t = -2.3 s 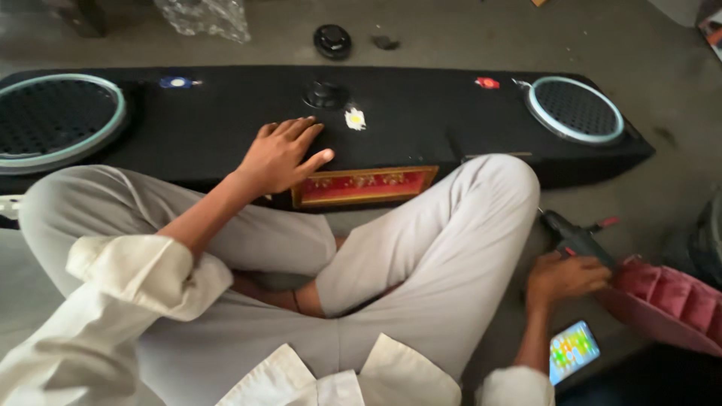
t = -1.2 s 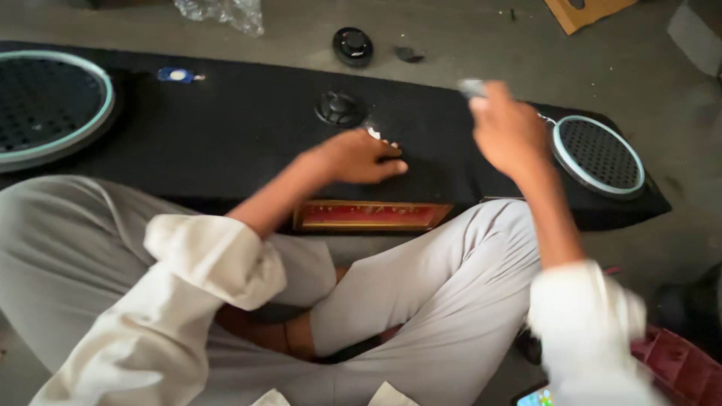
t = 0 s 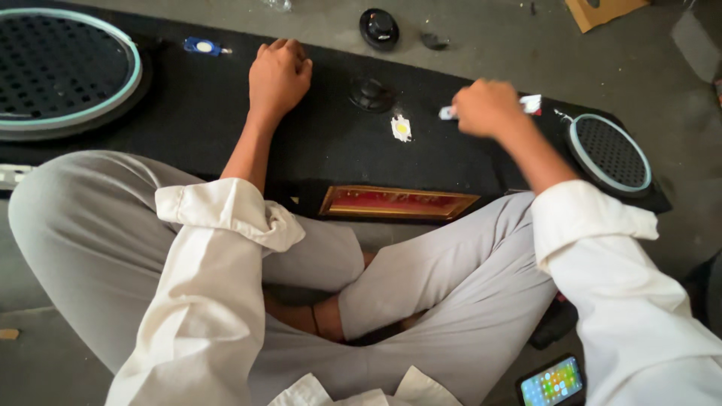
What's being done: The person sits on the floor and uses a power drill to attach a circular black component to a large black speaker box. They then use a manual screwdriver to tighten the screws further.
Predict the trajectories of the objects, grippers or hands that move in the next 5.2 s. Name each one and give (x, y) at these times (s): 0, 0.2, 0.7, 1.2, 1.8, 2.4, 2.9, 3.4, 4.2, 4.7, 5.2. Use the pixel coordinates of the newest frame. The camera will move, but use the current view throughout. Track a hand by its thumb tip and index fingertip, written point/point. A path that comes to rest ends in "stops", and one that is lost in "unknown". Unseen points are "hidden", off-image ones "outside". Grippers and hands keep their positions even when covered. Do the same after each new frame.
silver utility knife: (492, 108) (499, 93) (483, 98) (486, 102) (509, 123) (490, 95) (486, 79) (495, 71) (493, 89) (505, 104) (578, 100)
left hand: (308, 60)/(301, 58) (308, 62)/(301, 59) (307, 64)/(300, 58) (309, 63)/(301, 59) (311, 65)/(305, 60) (311, 65)/(303, 56) (314, 65)/(306, 59) (315, 64)/(307, 58) (312, 66)/(304, 59) (315, 66)/(307, 61) (471, 113)/(456, 105)
right hand: (466, 114)/(466, 111) (465, 96)/(467, 91) (452, 111)/(453, 103) (462, 115)/(461, 109) (481, 111)/(483, 106) (441, 105)/(453, 105) (445, 102)/(456, 106) (453, 103)/(467, 107) (451, 101)/(461, 104) (464, 109)/(471, 114) (554, 62)/(548, 85)

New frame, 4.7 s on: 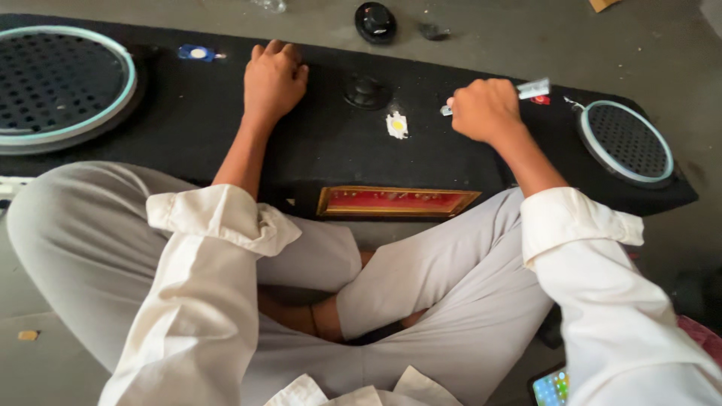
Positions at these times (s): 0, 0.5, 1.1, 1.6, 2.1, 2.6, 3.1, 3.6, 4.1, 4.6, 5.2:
silver utility knife: (496, 98) (571, 91) (575, 84) (567, 91) (564, 93) (546, 94) (518, 81) (520, 49) (508, 45) (500, 48) (499, 51)
left hand: (301, 67)/(293, 62) (462, 108)/(448, 101) (465, 99)/(441, 103) (458, 117)/(446, 108) (463, 116)/(452, 101) (448, 81)/(437, 77) (453, 89)/(434, 89) (451, 95)/(440, 96) (451, 114)/(445, 103) stops
right hand: (454, 104)/(463, 109) (544, 53)/(539, 76) (558, 47)/(547, 73) (544, 55)/(536, 79) (536, 60)/(531, 83) (525, 69)/(518, 80) (495, 67)/(491, 63) (478, 59)/(478, 57) (461, 70)/(469, 69) (458, 79)/(461, 76) (458, 80)/(461, 80)

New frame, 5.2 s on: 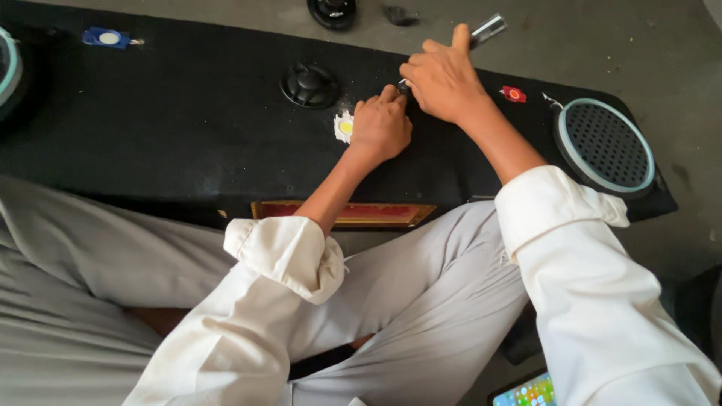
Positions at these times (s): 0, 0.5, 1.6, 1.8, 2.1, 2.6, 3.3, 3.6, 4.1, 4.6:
silver utility knife: (456, 52) (468, 59) (504, 76) (489, 95) (467, 81) (472, 62) (464, 55) (467, 60) (490, 92) (465, 70)
left hand: (407, 120)/(404, 106) (411, 123)/(407, 106) (421, 93)/(403, 89) (424, 94)/(406, 85) (411, 97)/(400, 98) (411, 94)/(402, 96) (411, 95)/(401, 97) (410, 95)/(403, 97) (415, 94)/(409, 96) (410, 99)/(405, 97)
right hand: (414, 82)/(417, 82) (422, 84)/(423, 84) (460, 65)/(462, 60) (454, 76)/(455, 68) (427, 77)/(427, 68) (424, 74)/(423, 72) (417, 75)/(417, 82) (426, 84)/(420, 85) (438, 97)/(436, 92) (423, 77)/(422, 79)

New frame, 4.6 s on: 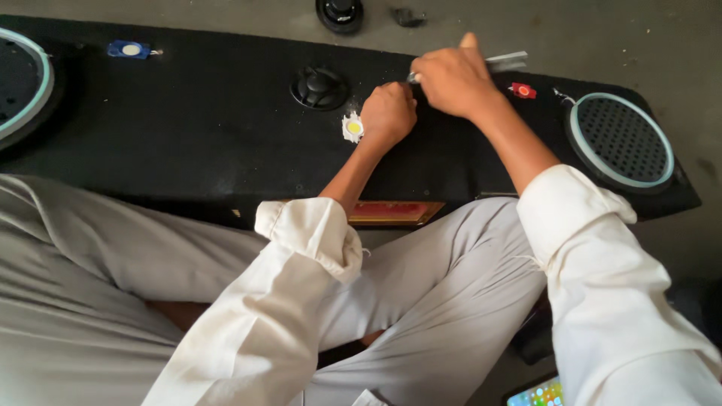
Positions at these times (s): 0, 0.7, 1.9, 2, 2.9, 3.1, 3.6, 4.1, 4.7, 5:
silver utility knife: (468, 68) (463, 89) (484, 99) (478, 97) (473, 72) (474, 73) (470, 65) (469, 63) (460, 55) (460, 65)
right hand: (427, 77)/(426, 78) (423, 96)/(425, 94) (451, 78)/(448, 73) (451, 76)/(449, 71) (424, 74)/(425, 68) (427, 75)/(429, 70) (421, 80)/(420, 74) (418, 80)/(419, 76) (413, 73)/(413, 73) (413, 79)/(415, 79)

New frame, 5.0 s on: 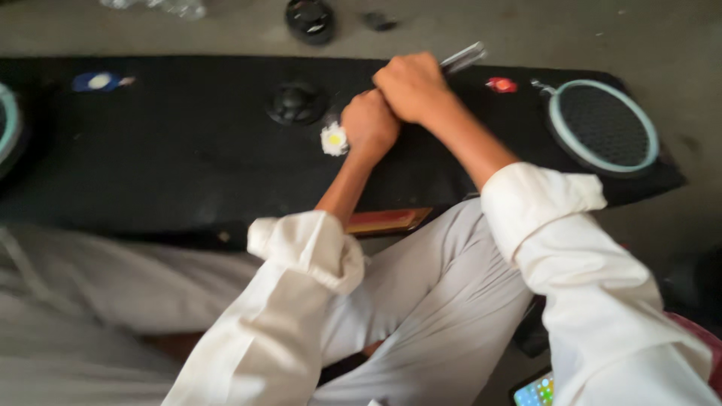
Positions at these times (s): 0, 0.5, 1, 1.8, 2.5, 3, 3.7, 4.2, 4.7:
silver utility knife: (438, 70) (445, 74) (473, 87) (453, 77) (450, 74) (461, 83) (453, 77) (456, 80) (445, 71)
right hand: (391, 88)/(393, 87) (400, 97)/(398, 89) (424, 85)/(425, 81) (401, 91)/(401, 86) (404, 94)/(399, 86) (415, 96)/(411, 93) (410, 94)/(406, 92) (405, 86)/(406, 83) (402, 99)/(398, 92)

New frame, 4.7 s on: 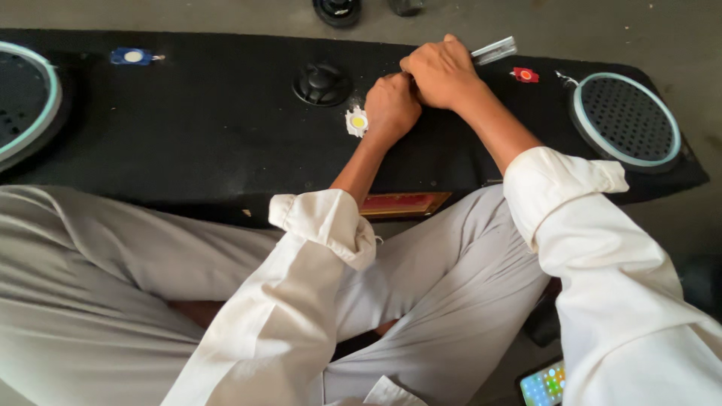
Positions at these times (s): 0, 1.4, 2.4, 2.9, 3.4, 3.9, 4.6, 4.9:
silver utility knife: (465, 60) (496, 90) (485, 61) (493, 60) (491, 56) (485, 55) (489, 68) (502, 68)
left hand: (411, 93)/(409, 86) (424, 87)/(419, 86) (421, 84)/(419, 81) (421, 84)/(420, 81) (422, 84)/(423, 81) (421, 88)/(426, 79) (417, 85)/(420, 81) (420, 80)/(421, 78)
right hand: (419, 86)/(415, 79) (462, 65)/(467, 65) (432, 69)/(434, 64) (440, 63)/(441, 59) (442, 72)/(440, 68) (436, 75)/(434, 67) (443, 82)/(440, 76) (456, 74)/(450, 71)

